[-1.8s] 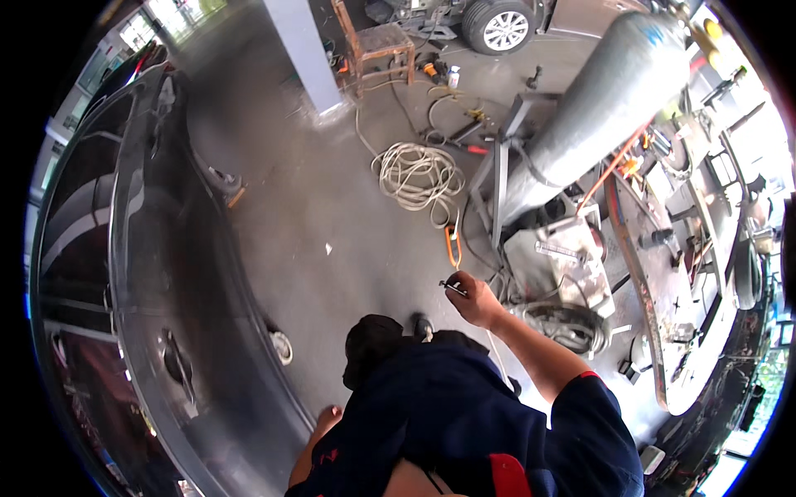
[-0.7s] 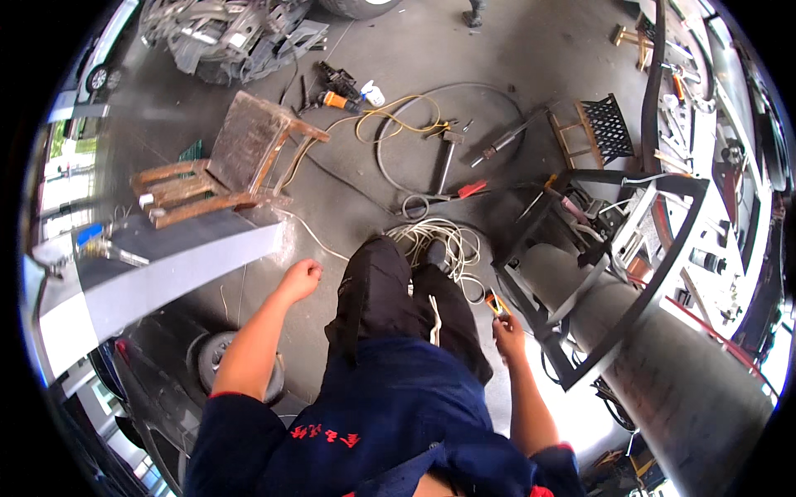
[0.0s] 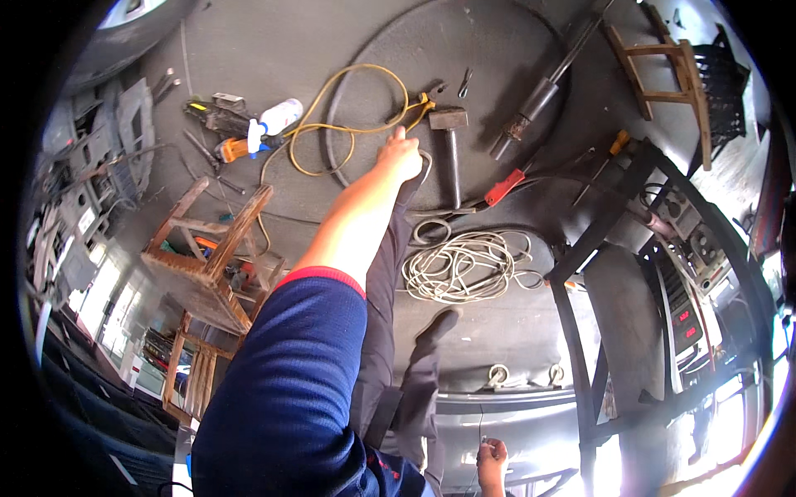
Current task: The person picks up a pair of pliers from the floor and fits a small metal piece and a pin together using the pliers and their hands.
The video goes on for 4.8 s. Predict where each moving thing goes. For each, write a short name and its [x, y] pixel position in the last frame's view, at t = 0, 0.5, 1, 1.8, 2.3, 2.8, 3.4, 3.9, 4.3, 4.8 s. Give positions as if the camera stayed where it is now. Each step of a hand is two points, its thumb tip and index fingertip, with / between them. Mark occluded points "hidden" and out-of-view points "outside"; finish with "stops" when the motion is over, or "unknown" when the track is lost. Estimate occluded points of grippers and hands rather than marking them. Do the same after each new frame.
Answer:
pliers with yellow and black handles: [424, 103] [412, 92] [415, 230] outside outside outside outside outside stops
small T-handle socket wrench with metal pin: [486, 446] [472, 422] [454, 407] outside outside outside outside outside outside outside
left hand: [414, 156]/[410, 144] [403, 131]/[398, 119] [386, 224]/[384, 199] outside outside outside outside outside stops
right hand: [484, 442]/[487, 439] [470, 422]/[470, 421] [444, 406]/[450, 398] outside outside outside outside outside outside outside

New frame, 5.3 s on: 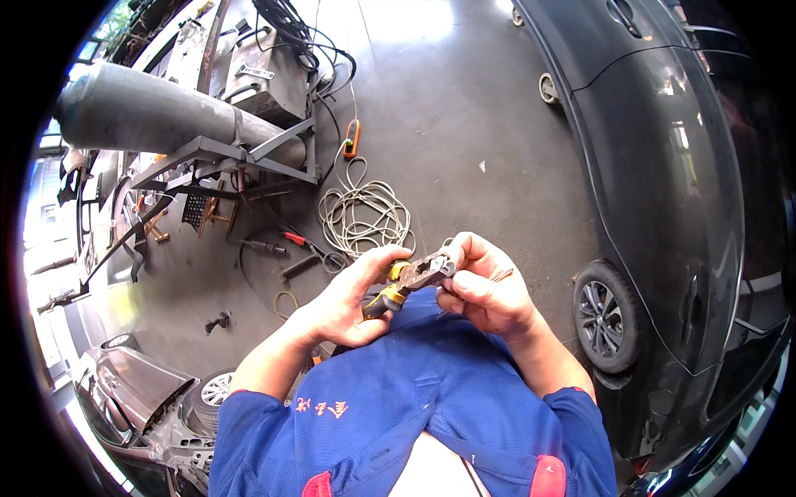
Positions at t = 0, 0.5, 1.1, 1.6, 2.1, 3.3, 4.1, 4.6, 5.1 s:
pliers with yellow and black handles: [400, 282] [456, 231] [442, 34] outside outside outside outside hidden hidden
small T-handle socket wrench with metal pin: [485, 282] [553, 235] [500, 2] outside outside outside hidden hidden hidden
small metal clamp piece: [444, 265] [502, 213] [469, 8] outside outside outside hidden hidden hidden
left hand: [379, 313]/[408, 251] [439, 260]/[467, 198] [438, 52]/[449, 23] outside outside outside unknown
right hand: [456, 276]/[451, 262] [540, 202]/[529, 212] outside outside outside outside unknown

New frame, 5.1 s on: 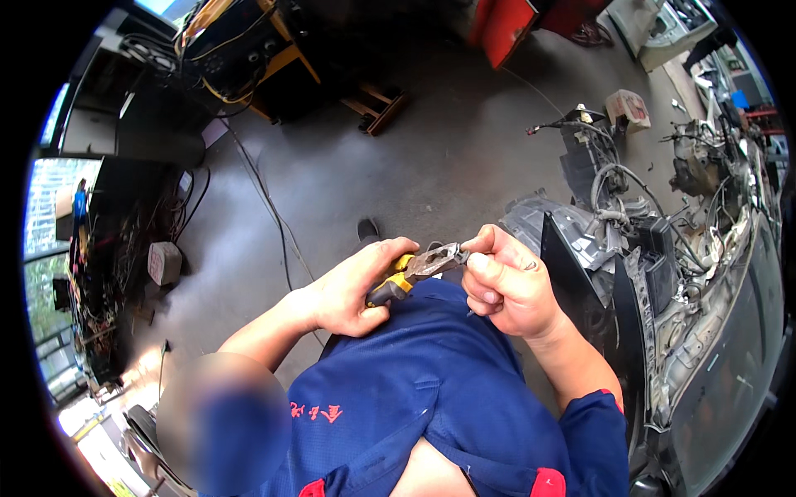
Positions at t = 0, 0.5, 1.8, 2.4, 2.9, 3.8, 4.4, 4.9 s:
pliers with yellow and black handles: [405, 273] [356, 126] [407, 79] [410, 76] [414, 81] [418, 70] [419, 66] [413, 67]
small T-handle socket wrench with metal pin: [498, 270] [429, 118] [475, 69] [472, 79] [475, 67] [470, 59] [478, 53] [478, 48]
small metal clamp piece: [456, 255] [409, 110] [448, 62] [452, 73] [463, 60] [463, 53] [461, 48] [452, 49]
left hand: [377, 301]/[413, 246] [319, 144]/[374, 105] [375, 98]/[432, 58] [378, 97]/[428, 70] [377, 99]/[429, 75] [382, 90]/[439, 57] [381, 84]/[439, 54] [372, 81]/[432, 59]
right hand: [474, 257]/[470, 252] [422, 103]/[415, 96] [458, 57]/[457, 56] [456, 72]/[467, 67] [468, 63]/[478, 45] [456, 56]/[470, 36] [467, 50]/[472, 35] [465, 44]/[469, 36]

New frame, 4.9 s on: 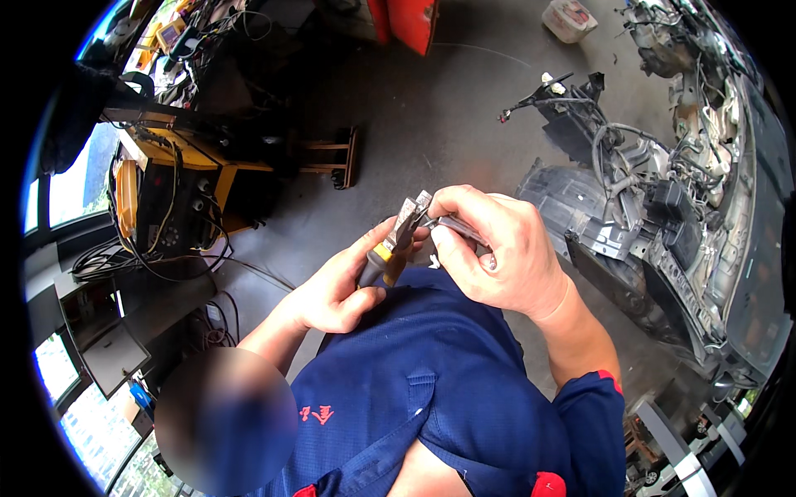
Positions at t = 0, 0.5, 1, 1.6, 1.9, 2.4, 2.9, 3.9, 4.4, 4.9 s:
pliers with yellow and black handles: [392, 246] [391, 246] [390, 243] [408, 250] [413, 257] [424, 267] [424, 263] [407, 240] [352, 224] [358, 117]
small T-handle socket wrench with metal pin: [465, 232] [462, 233] [461, 234] [473, 247] [483, 258] [494, 277] [491, 257] [473, 254] [414, 214] [412, 105]
small metal clamp piece: [425, 216] [426, 213] [425, 213] [447, 215] [448, 223] [460, 243] [462, 240] [445, 203] [382, 187] [391, 97]
left hand: [367, 295]/[404, 218] [369, 293]/[400, 219] [375, 289]/[407, 223] [384, 287]/[416, 221] [394, 295]/[419, 225] [400, 303]/[428, 236] [396, 295]/[428, 230] [383, 285]/[415, 213] [331, 266]/[356, 197] [326, 144]/[373, 78]
right hand: [446, 229]/[445, 216] [442, 229]/[439, 215] [438, 231]/[454, 212] [446, 233]/[460, 227] [457, 241]/[469, 236] [466, 256]/[483, 253] [490, 238]/[486, 238] [453, 218]/[458, 210] [381, 202]/[395, 198] [414, 80]/[406, 78]

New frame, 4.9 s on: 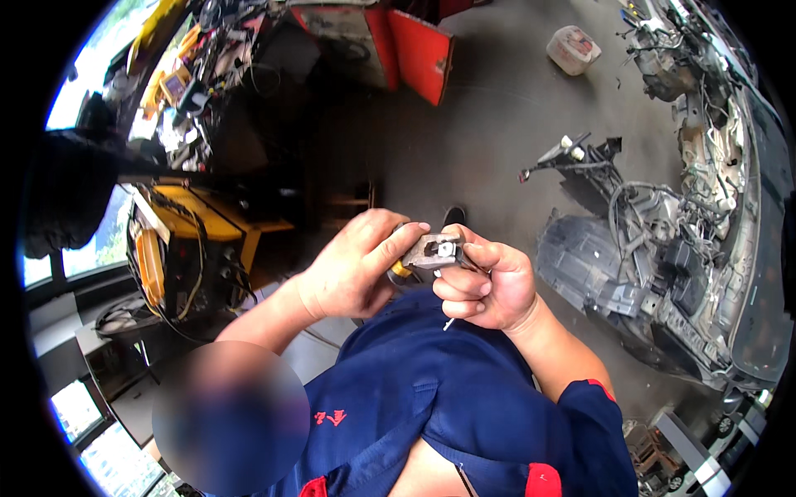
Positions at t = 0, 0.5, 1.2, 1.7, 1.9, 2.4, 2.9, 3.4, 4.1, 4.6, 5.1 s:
pliers with yellow and black handles: [410, 258] [458, 107] outside outside outside outside outside outside outside outside outside
small T-handle socket wrench with metal pin: [470, 273] [536, 92] outside outside outside outside outside outside outside outside outside
small metal clamp piece: [445, 250] [497, 77] outside outside outside outside outside outside outside outside outside
left hand: [378, 277]/[424, 225] [435, 146]/[471, 87] outside outside outside outside outside outside outside outside outside
right hand: [469, 239]/[464, 246] [515, 81]/[521, 74] outside outside outside outside outside outside outside outside outside

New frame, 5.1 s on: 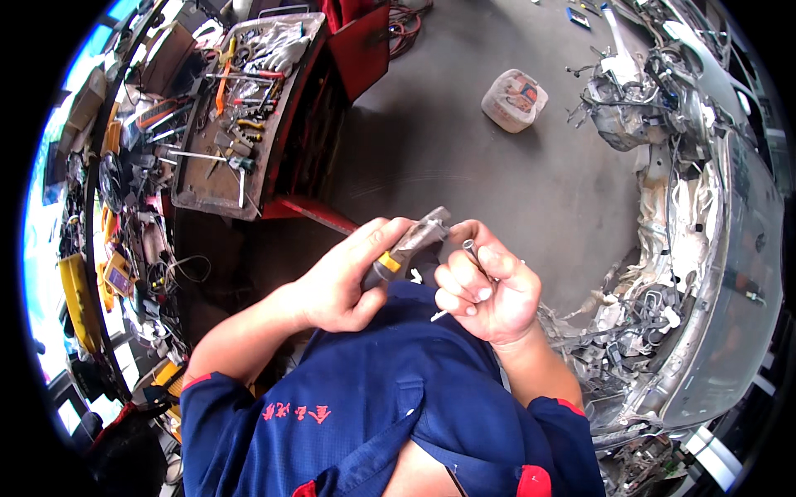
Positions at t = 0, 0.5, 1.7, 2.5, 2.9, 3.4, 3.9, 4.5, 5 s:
pliers with yellow and black handles: [398, 253] [398, 254] [403, 260] [386, 252] [397, 256] [399, 253] [403, 259] [404, 287] [387, 258]
small T-handle socket wrench with metal pin: [474, 263] [461, 256] [469, 269] [458, 260] [461, 259] [456, 249] [469, 263] [447, 314] [458, 269]
small metal clamp piece: [442, 226] [441, 226] [443, 233] [426, 225] [438, 228] [438, 219] [445, 229] [441, 281] [427, 228]
left hand: [371, 283]/[408, 220] [371, 294]/[407, 228] [377, 299]/[407, 229] [368, 295]/[395, 227] [372, 298]/[404, 231] [374, 290]/[404, 219] [372, 297]/[405, 227] [382, 303]/[417, 251] [369, 298]/[396, 231]
right hand: [490, 248]/[461, 232] [455, 243]/[461, 236] [439, 260]/[453, 246] [446, 265]/[455, 245] [440, 255]/[457, 234] [448, 239]/[449, 217] [441, 251]/[455, 235] [466, 292]/[436, 277] [462, 265]/[447, 253]

